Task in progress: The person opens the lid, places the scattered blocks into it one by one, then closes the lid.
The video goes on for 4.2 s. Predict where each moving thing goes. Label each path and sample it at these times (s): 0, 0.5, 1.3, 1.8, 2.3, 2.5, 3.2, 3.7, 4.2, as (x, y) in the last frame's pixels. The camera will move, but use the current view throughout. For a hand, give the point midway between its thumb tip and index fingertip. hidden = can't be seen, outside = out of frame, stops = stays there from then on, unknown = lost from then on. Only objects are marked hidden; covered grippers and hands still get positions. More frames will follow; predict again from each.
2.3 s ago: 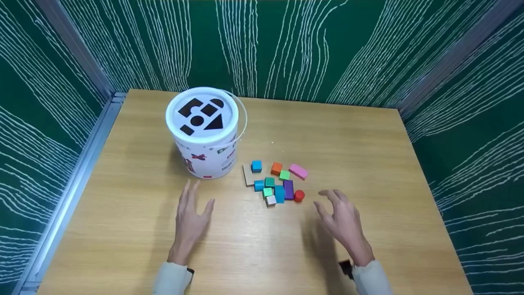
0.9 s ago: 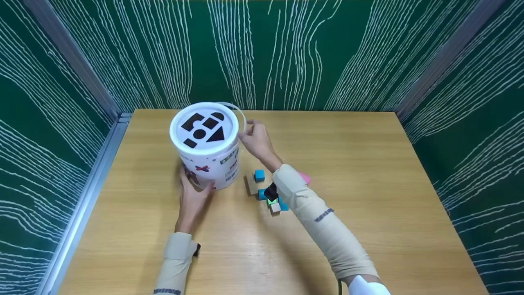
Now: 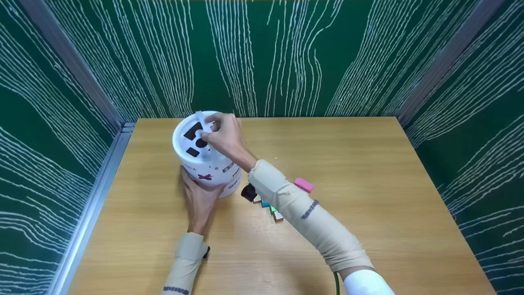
white toy bucket: (209, 161) (204, 167) (205, 209) (206, 225) (199, 226) stops
white shape-sorter lid: (206, 138) (201, 140) (203, 184) (203, 205) (196, 214) stops
left hand: (215, 171) (212, 177) (209, 220) (206, 240) (201, 247) (200, 247) (183, 239) stops
right hand: (215, 126) (208, 131) (199, 179) (193, 207) (190, 220) (202, 217) (250, 205) (252, 219) (248, 213)

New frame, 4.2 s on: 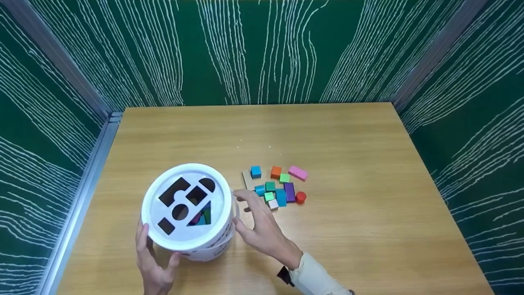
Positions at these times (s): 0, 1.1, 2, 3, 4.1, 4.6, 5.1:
white shape-sorter lid: (187, 206) (186, 207) (186, 208) (212, 196) (317, 206) (332, 212) (338, 220)
right hand: (242, 204) (232, 218) (230, 220) (264, 227) (360, 205) (373, 217) (379, 227)

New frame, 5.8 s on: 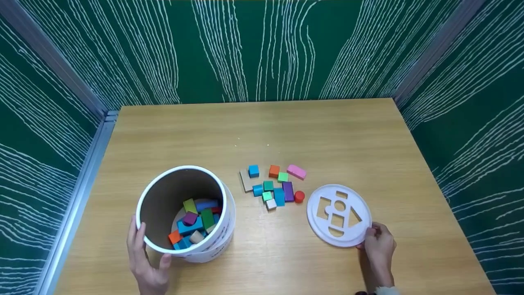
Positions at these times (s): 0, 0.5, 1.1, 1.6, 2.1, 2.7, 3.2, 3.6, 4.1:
right hand: (382, 225) (386, 222) (386, 223) (376, 221) (358, 218) (322, 211) (297, 207) (285, 204) (277, 204)

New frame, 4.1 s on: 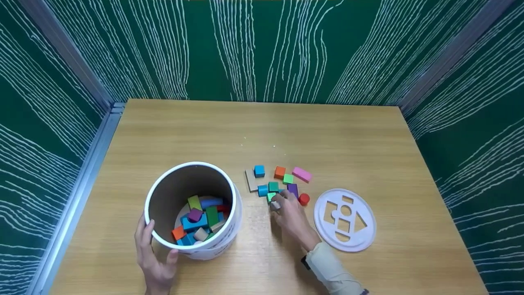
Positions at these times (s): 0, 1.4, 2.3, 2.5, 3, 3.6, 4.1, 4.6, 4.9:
plain wooden cube: (275, 206) (275, 209) (276, 212) (276, 210) (269, 203) (251, 198) (226, 199) (219, 203) (216, 203)
right hand: (282, 205) (280, 208) (280, 211) (280, 209) (274, 203) (259, 203) (236, 201) (225, 206) (224, 207)

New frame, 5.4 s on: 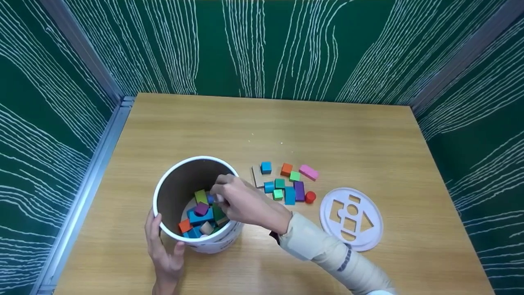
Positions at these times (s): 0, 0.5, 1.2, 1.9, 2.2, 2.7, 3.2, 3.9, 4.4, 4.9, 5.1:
right hand: (226, 201) (223, 199) (229, 196) (246, 189) (254, 189) (268, 189) (281, 193) (307, 197) (317, 197) stops

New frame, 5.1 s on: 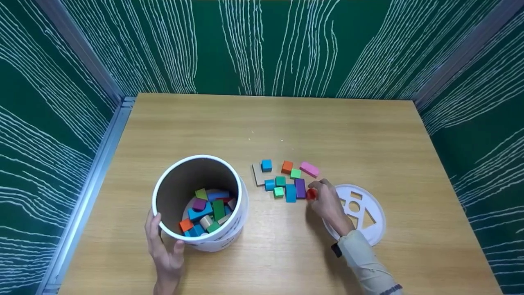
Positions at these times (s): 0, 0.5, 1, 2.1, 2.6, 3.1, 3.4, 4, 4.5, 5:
red cylinder block: (311, 194) (312, 197) (315, 196) (316, 186) (314, 181) (308, 176) (303, 176) (288, 173) (273, 173) (248, 178)
right hand: (320, 192) (320, 195) (323, 193) (322, 184) (320, 180) (312, 177) (308, 175) (292, 173) (278, 174) (253, 181)

